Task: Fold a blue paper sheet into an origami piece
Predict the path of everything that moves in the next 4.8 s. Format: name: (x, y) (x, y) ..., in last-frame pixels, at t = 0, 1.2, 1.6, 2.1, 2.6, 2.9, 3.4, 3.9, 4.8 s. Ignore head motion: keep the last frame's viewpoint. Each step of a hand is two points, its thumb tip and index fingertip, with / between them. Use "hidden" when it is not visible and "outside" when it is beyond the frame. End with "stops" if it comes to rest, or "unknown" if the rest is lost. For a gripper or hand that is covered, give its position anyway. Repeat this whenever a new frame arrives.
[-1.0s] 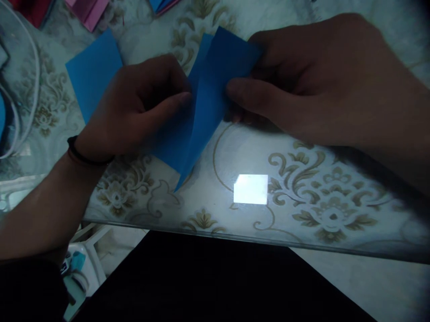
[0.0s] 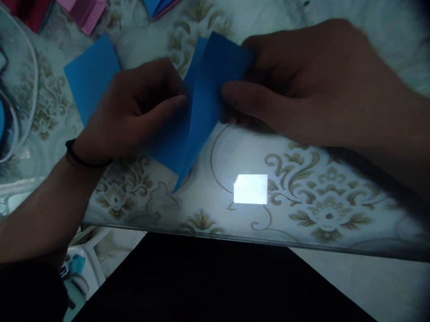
partly folded blue paper sheet: (195, 110) (188, 123) (188, 124) stops
left hand: (186, 102)/(181, 107) (183, 102)/(176, 114) stops
right hand: (217, 92)/(239, 111) (209, 101)/(235, 111) (206, 101)/(233, 110) (206, 100)/(233, 110) (206, 98)/(231, 112) (208, 96)/(231, 112) (204, 98)/(230, 110) (204, 99)/(230, 112) (207, 95)/(228, 114)

